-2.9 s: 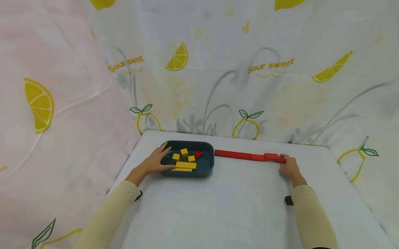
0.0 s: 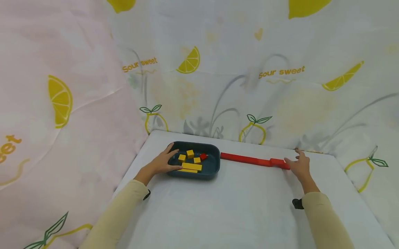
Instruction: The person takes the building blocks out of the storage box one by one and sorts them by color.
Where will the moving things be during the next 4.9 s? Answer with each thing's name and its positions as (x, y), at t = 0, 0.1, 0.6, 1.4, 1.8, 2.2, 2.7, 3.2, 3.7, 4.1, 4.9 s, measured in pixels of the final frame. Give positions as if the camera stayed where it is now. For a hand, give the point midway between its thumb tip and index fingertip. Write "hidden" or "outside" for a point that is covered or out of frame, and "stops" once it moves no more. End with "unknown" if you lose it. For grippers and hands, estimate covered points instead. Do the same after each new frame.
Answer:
small red block: (203, 157) (203, 157) (203, 157) hidden hidden (202, 157) (201, 156) (199, 155) (199, 155) (199, 155) (201, 148)

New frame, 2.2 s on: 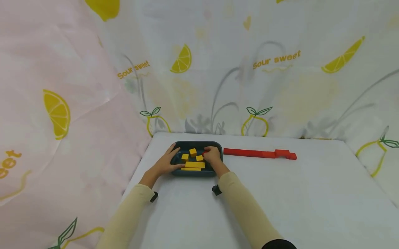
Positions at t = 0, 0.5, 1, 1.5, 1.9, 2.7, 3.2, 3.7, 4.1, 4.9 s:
small red block: (205, 155) (204, 153) (202, 153) (202, 153) (202, 153) (202, 146) (225, 132) (252, 135) (276, 138) (302, 148)
right hand: (201, 153) (200, 157) (198, 157) (197, 157) (198, 156) (199, 148) (220, 135) (248, 137) (272, 140) (299, 151)

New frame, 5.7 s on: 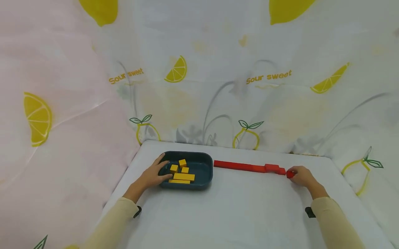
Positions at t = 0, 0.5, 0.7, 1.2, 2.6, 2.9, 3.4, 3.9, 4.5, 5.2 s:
right hand: (288, 177) (286, 174) (286, 174) (286, 173) (284, 154) (248, 142) (192, 162) (175, 176) stops

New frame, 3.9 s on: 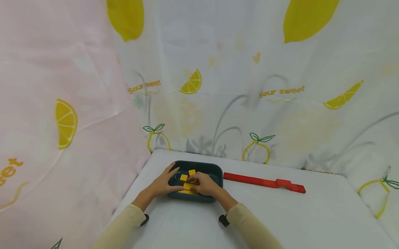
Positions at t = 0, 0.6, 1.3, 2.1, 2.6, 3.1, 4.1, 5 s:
long yellow block: (190, 187) (190, 188) (190, 187) (192, 186) (191, 185) (190, 184) (191, 180) (195, 175)
right hand: (184, 186) (186, 188) (185, 187) (188, 188) (187, 187) (186, 186) (186, 181) (190, 177)

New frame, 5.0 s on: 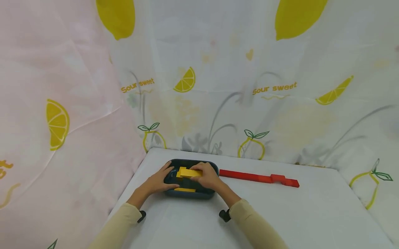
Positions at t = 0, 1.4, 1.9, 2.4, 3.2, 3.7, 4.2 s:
long yellow block: (191, 173) (231, 182) (227, 186) (227, 188) stops
right hand: (186, 175) (226, 184) (223, 187) (224, 190) stops

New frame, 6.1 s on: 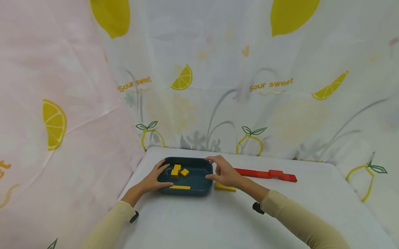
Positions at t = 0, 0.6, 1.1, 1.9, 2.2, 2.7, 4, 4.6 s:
right hand: (201, 169) (182, 171) (178, 180) (181, 183) (181, 183) (182, 183) (182, 186) (181, 186)

